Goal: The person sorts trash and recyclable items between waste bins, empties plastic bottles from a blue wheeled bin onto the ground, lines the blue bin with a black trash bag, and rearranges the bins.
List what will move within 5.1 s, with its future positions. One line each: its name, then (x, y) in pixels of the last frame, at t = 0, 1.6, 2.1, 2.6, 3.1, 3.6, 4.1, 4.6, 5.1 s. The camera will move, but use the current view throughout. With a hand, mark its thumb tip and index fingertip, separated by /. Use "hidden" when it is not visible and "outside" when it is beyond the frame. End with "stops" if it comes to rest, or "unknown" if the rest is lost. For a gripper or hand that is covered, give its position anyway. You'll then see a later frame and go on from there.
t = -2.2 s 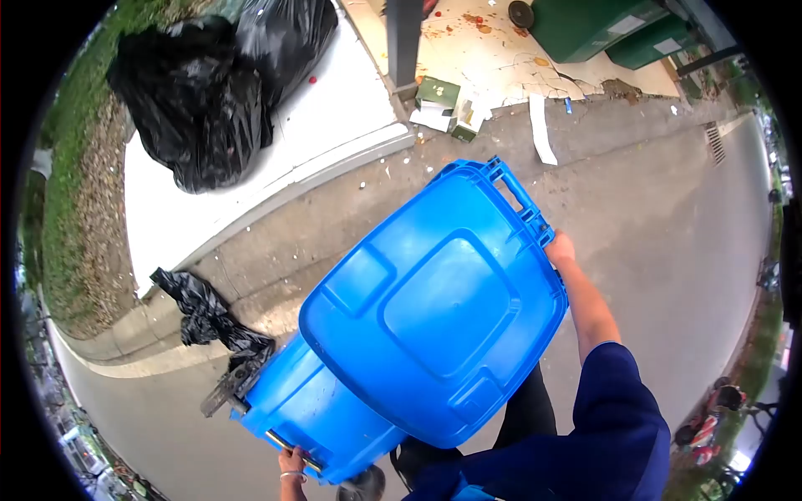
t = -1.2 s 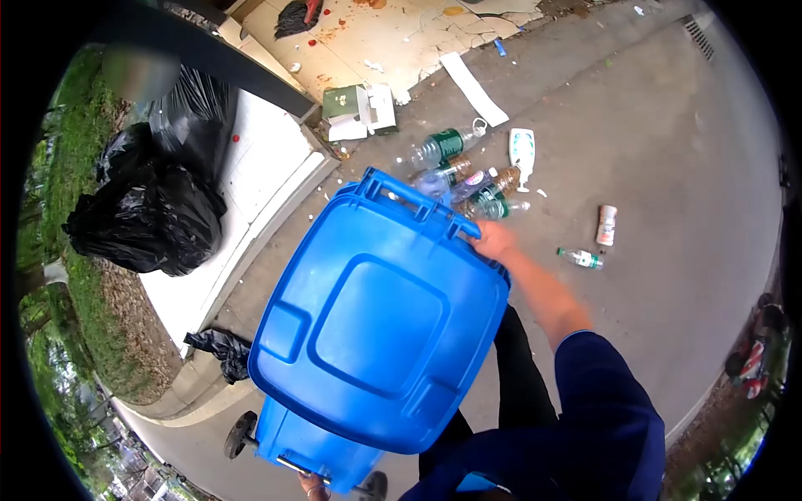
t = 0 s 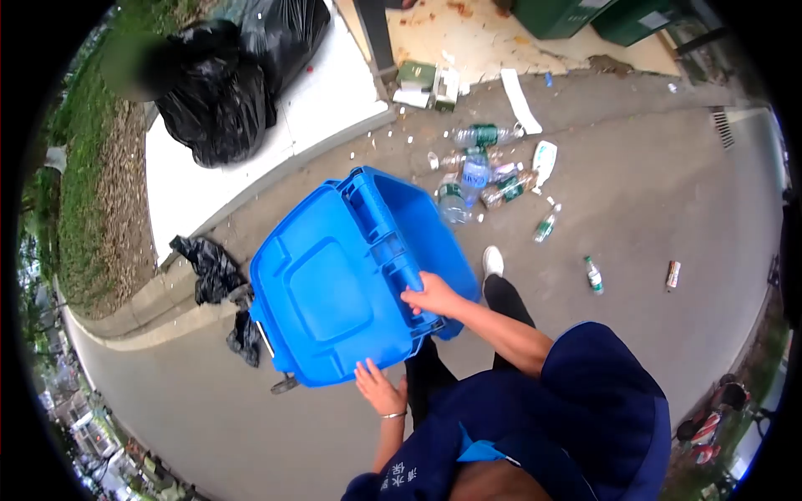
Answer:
blue wheeled bin: (357, 278) hidden (356, 363) (489, 346) (649, 309) (698, 248) (702, 218) (705, 159) (717, 186)

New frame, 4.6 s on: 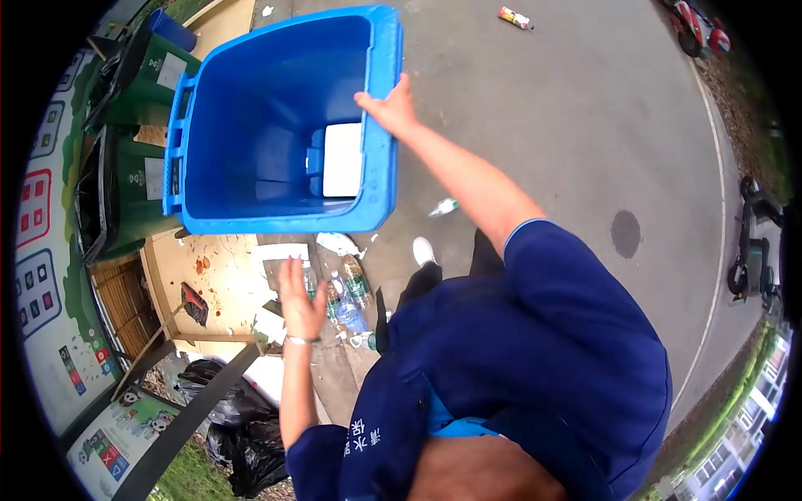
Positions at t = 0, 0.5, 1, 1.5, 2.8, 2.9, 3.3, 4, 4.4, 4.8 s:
blue wheeled bin: (288, 125) (333, 75) (333, 75) (333, 75) (333, 75) (333, 75) (333, 75) (333, 75) (306, 117) (291, 135)
left hand: (319, 284)/(297, 256) (442, 178)/(435, 148) (480, 92)/(477, 83) outside (623, 86)/(622, 92) (634, 73)/(633, 77) (623, 55)/(621, 61) (640, 110)/(639, 117) (605, 71)/(605, 69) (614, 136)/(610, 140)
right hand: (359, 98)/(403, 76) (528, 137)/(527, 128) (608, 221)/(607, 226) (616, 119)/(613, 124) outside outside outside outside/(450, 4) (421, 60)/(397, 50) (383, 90)/(338, 98)

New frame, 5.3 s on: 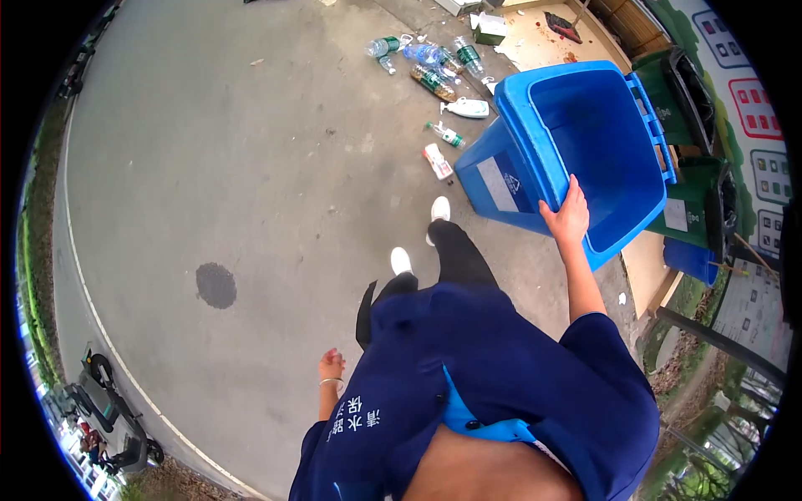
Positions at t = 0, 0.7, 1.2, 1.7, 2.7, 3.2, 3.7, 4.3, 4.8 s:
blue wheeled bin: (570, 160) (572, 160) (499, 78) stops
left hand: (340, 354)/(337, 349) (324, 297)/(322, 294) (316, 217)/(316, 217) (263, 126)/(263, 134) (247, 27)/(247, 32) outside unknown
right hand: (546, 203)/(577, 176) (547, 200)/(583, 176) (503, 8)/outside (431, 63)/(437, 64) outside outside unknown

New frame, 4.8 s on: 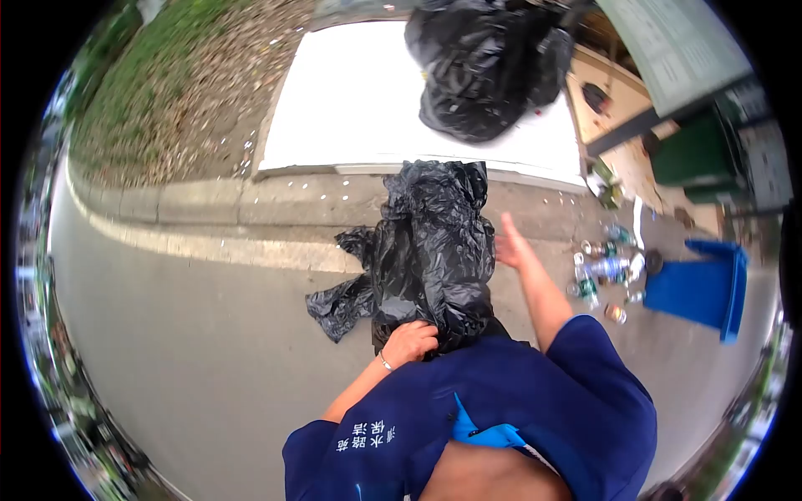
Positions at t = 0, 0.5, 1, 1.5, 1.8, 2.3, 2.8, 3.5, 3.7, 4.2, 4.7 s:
large black trash bag: (432, 250) (466, 308) (496, 376) (521, 410) (574, 417) (572, 421) (570, 437) (624, 421) (633, 424) (649, 409) (679, 423)
crumpled black trash bag: (341, 301) (368, 248) (372, 286) (372, 290) (325, 288) (458, 335) stops
left hand: (423, 345)/(427, 344) (325, 341)/(324, 333) (396, 383)/(378, 352) (381, 364)/(369, 351) (252, 301)/(246, 296) (549, 391)/(542, 389) (583, 462)/(582, 459) (651, 434)/(650, 431) (655, 435)/(654, 432) (699, 331)/(697, 332) unknown
right hand: (503, 217)/(492, 229) (578, 309)/(582, 295) (569, 415)/(567, 395) (588, 450)/(600, 441) (608, 479)/(613, 477) (571, 465)/(581, 457) (591, 471)/(584, 463) (648, 443)/(645, 443) (660, 441)/(657, 440) (617, 480)/(616, 479) (701, 434)/(700, 426)

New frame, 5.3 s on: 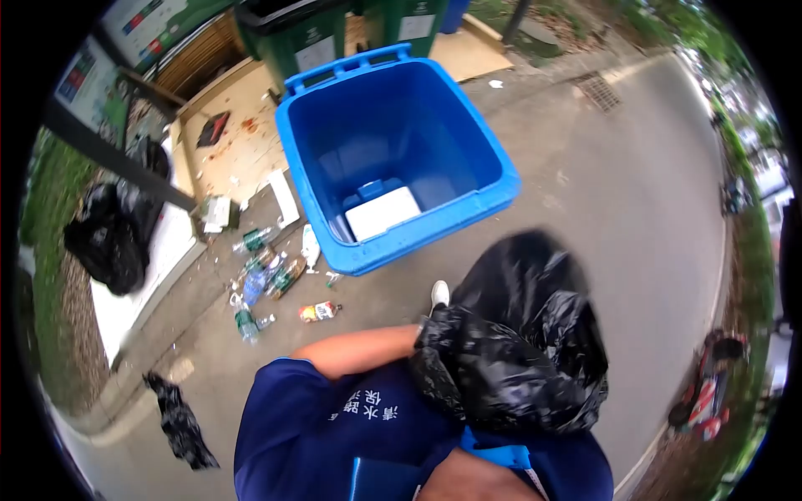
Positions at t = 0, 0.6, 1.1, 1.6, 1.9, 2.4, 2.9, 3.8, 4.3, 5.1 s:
large black trash bag: (516, 341) (389, 220) (402, 137) (382, 184) (393, 175) (396, 134) (376, 117) (388, 109) (399, 142) (398, 135)
right hand: (565, 271)/(558, 258) (387, 162)/(375, 165) (516, 79)/(508, 75) (532, 133)/(534, 122) (479, 145)/(473, 133) (490, 79)/(482, 76) (421, 45)/(420, 45) (493, 110)/(495, 112) (532, 165)/(518, 165) (416, 258)/(409, 259)

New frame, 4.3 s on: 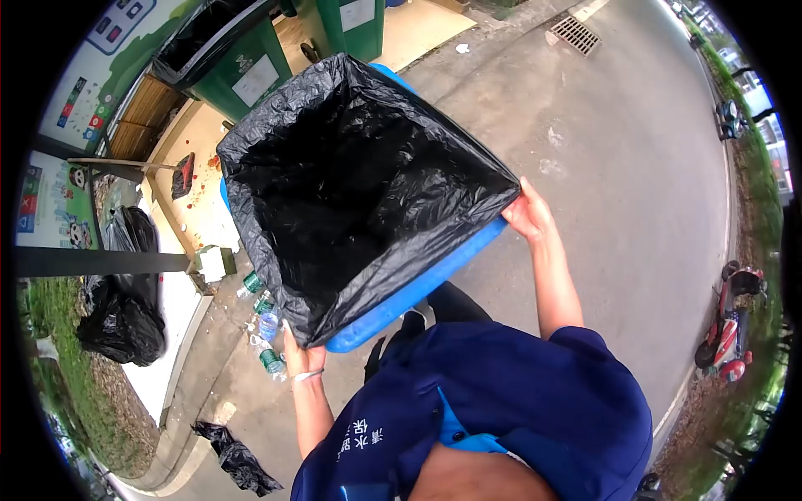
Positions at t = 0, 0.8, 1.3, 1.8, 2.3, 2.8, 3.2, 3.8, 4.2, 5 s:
blue wheeled bin: (370, 219) (370, 219) (370, 219) (370, 219) (370, 219) (370, 219) (370, 219) (370, 219) (347, 178) (302, 200)
large black trash bag: (357, 200) (356, 181) (351, 194) (338, 212) (333, 224) (344, 222) (363, 231) (366, 192) (359, 176) (317, 186)
left hand: (286, 320)/(297, 302) (269, 292)/(282, 279) (299, 298)/(321, 289) (330, 311)/(350, 309) (320, 332)/(340, 329) (341, 335)/(350, 337) (346, 332)/(355, 330) (350, 309)/(363, 304) (334, 313)/(349, 305) (290, 290)/(289, 283)
right hand: (520, 180)/(504, 182) (411, 297)/(405, 297) (408, 273)/(399, 273) (407, 304)/(385, 302) (417, 325)/(399, 319) (419, 323)/(405, 315) (417, 310)/(410, 304) (412, 280)/(395, 271) (538, 157)/(532, 162) (453, 155)/(460, 158)

